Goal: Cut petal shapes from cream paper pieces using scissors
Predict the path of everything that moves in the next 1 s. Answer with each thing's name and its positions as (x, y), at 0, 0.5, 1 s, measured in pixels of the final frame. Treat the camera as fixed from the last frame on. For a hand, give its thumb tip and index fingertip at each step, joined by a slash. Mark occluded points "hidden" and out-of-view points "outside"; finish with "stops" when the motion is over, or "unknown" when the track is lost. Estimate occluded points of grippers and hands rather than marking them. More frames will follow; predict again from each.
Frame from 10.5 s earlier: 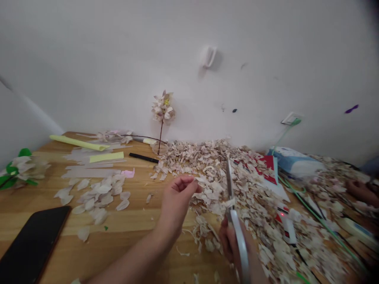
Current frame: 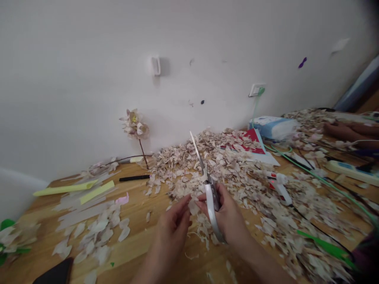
left hand: (193, 210)/(193, 195) (197, 209)/(197, 208) (196, 208)/(194, 210)

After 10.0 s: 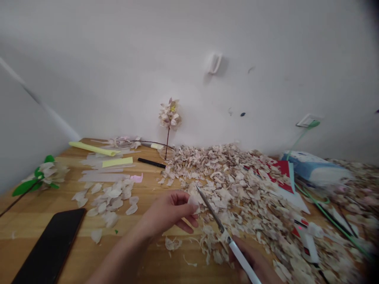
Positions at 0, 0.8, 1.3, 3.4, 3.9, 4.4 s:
white-handled scissors: (227, 237) (232, 199) (222, 201) hidden hidden (229, 215)
cream paper petal piece: (194, 202) (205, 217) (201, 220) (201, 213) (196, 210) (201, 213)
left hand: (204, 207)/(198, 214) (209, 226)/(207, 219) (213, 228)/(211, 223) (199, 208)/(197, 206) (198, 208)/(192, 205) (203, 211)/(195, 208)
right hand: (232, 270)/(222, 251) (214, 214)/(223, 213) (205, 219)/(216, 215) unknown

